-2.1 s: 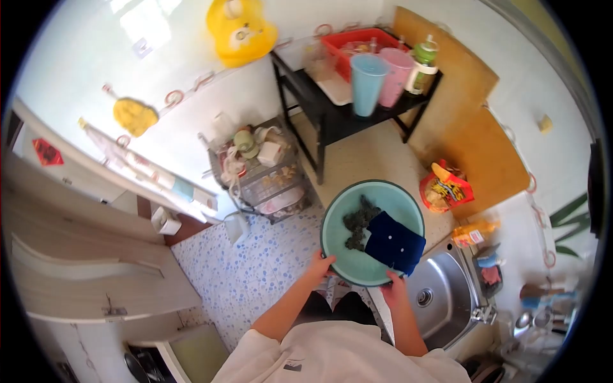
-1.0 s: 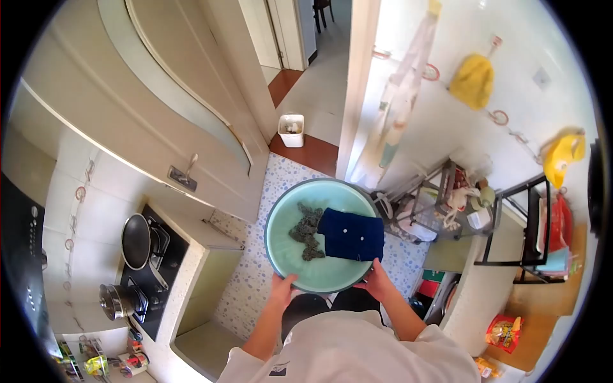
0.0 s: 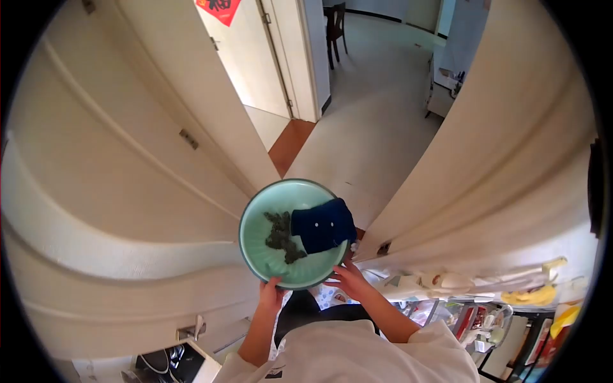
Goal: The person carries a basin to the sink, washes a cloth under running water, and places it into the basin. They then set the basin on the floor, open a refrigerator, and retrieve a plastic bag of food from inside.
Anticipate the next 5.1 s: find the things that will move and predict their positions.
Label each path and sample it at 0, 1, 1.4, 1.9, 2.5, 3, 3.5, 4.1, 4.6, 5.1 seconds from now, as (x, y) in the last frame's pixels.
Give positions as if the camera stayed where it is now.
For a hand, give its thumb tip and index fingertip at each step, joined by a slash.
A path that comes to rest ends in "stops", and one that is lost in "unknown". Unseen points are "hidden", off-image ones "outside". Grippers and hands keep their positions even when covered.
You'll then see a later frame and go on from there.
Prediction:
teal plastic basin: (294, 234) (350, 128) (364, 100) (348, 74) (280, 60) (223, 64) (181, 84) (138, 111) (110, 140) (89, 174)
dark blue cloth: (324, 226) (369, 131) (381, 102) (364, 74) (293, 54) (232, 56) (185, 75) (141, 102) (111, 134) (89, 168)
grey rag: (282, 237) (340, 125) (355, 98) (339, 73) (272, 62) (217, 68) (178, 88) (135, 115) (109, 143) (89, 178)
left hand: (279, 278)/(276, 268) (328, 144)/(325, 141) (349, 114)/(345, 114) (339, 86)/(335, 87) (278, 70)/(273, 74) (231, 72)/(226, 78) (192, 83)/(191, 89) (146, 108)/(146, 114) (118, 132)/(118, 139) (95, 166)/(96, 173)
right hand: (335, 266)/(333, 255) (363, 151)/(368, 153) (380, 114)/(383, 118) (370, 84)/(370, 87) (305, 57)/(305, 61) (247, 51)/(247, 55) (192, 52)/(192, 52) (153, 83)/(153, 87) (117, 111)/(117, 114) (93, 149)/(95, 152)

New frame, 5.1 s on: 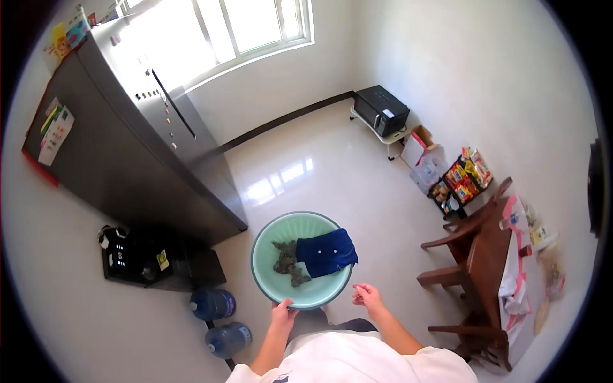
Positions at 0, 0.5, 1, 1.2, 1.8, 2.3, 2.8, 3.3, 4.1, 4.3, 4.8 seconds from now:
teal plastic basin: (302, 260) (309, 167) (308, 106) (307, 90) (317, 66) (326, 58) (335, 50) (343, 74) (349, 101) stops
dark blue cloth: (327, 253) (330, 166) (325, 104) (323, 90) (324, 51) (338, 47) (341, 52) (347, 78) (353, 104) stops
grey rag: (289, 261) (296, 182) (298, 126) (299, 110) (309, 83) (319, 73) (329, 65) (337, 86) (347, 110) stops
left hand: (291, 301)/(282, 292) (292, 193)/(287, 191) (299, 119)/(295, 121) (297, 100)/(294, 102) (306, 69)/(304, 71) (317, 59)/(315, 62) (323, 56)/(322, 58) (326, 65)/(322, 69) (319, 79)/(317, 83) (320, 78)/(319, 83) (326, 60)/(327, 64)
right hand: (357, 290)/(353, 288) (344, 186)/(340, 191) (345, 103)/(337, 110) (344, 94)/(336, 97) (327, 47)/(328, 46) (346, 41)/(346, 39) (346, 49)/(351, 46) (344, 79)/(346, 82) (347, 105)/(349, 108) (350, 105)/(350, 110) (340, 75)/(341, 80)

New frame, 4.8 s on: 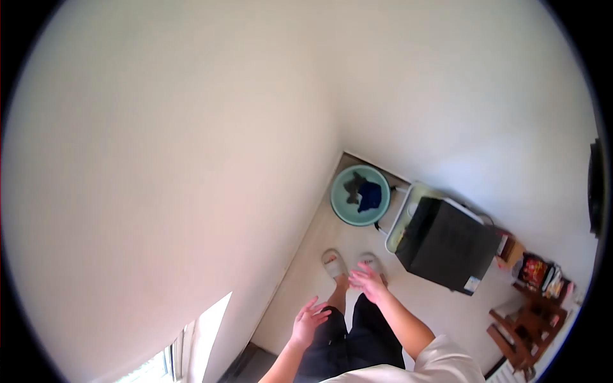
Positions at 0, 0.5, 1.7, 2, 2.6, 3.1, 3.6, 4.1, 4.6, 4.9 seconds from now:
left hand: (310, 308)/(316, 298) outside/(281, 380) outside unknown
right hand: (356, 275)/(359, 264) (337, 342)/(335, 343) outside outside outside outside outside outside outside outside

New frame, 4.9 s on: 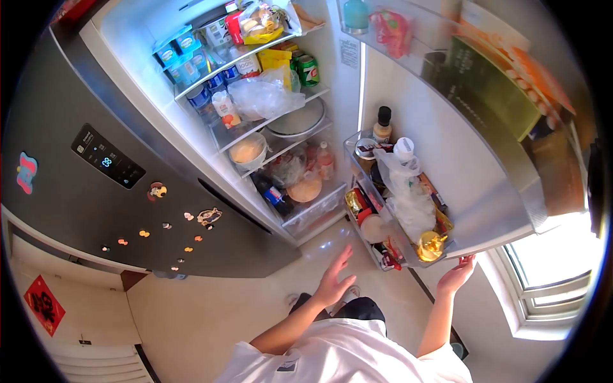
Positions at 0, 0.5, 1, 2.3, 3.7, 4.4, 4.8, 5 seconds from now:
grey refrigerator door: (445, 163) (444, 148) (449, 150) (408, 166) stops
orange drink bottle: (325, 161) (325, 161) (325, 161) (325, 161) (325, 156) (334, 170) (329, 162) (326, 159)
clear bag full of red produce: hidden (306, 152) (306, 152) (306, 152) (312, 151) (304, 151) (287, 167) (287, 171)
left hand: (354, 278)/(348, 246) (311, 252)/(305, 233) (287, 225)/(285, 211) (293, 198)/(290, 197) (310, 154)/(315, 156) (286, 148)/(293, 146) (264, 168)/(275, 162) (261, 175)/(274, 170)
right hand: (474, 256)/(471, 246) (486, 237)/(484, 228) (485, 243)/(482, 231) (312, 184)/(319, 174) (320, 157)/(331, 146) (327, 169)/(339, 160) (323, 163)/(333, 152) (321, 162)/(333, 150)

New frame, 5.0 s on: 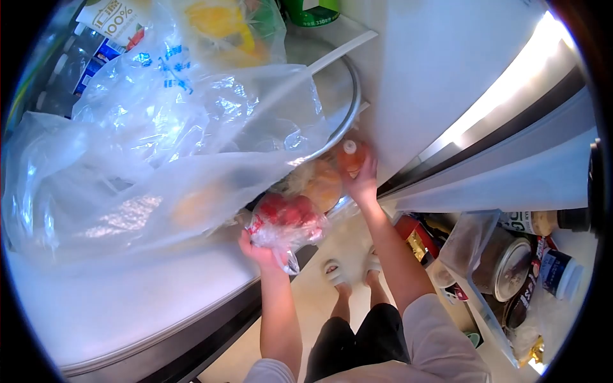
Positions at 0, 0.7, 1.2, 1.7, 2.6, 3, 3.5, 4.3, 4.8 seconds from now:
clear bag full of red produce: (285, 223) (313, 234) (303, 244) (302, 255) (305, 263) (309, 263) (308, 268) (299, 315) (304, 348)
nearly empty clear bag with red food: hidden hidden hidden hidden hidden hidden (309, 195) (312, 256) (311, 281)
left hand: (238, 229)/(261, 208) (258, 240)/(278, 223) (278, 246)/(289, 234) (298, 265)/(290, 255) (297, 275)/(291, 264) (299, 275)/(294, 265) (299, 274)/(289, 261) (302, 292)/(304, 280) (322, 317)/(327, 306)
right hand: (344, 168)/(364, 145) (347, 226)/(328, 209) (315, 216)/(314, 204) (296, 148)/(303, 135) (307, 126)/(307, 121) (313, 129)/(309, 122) (297, 206)/(292, 199) (322, 300)/(320, 291) (323, 302)/(324, 292)

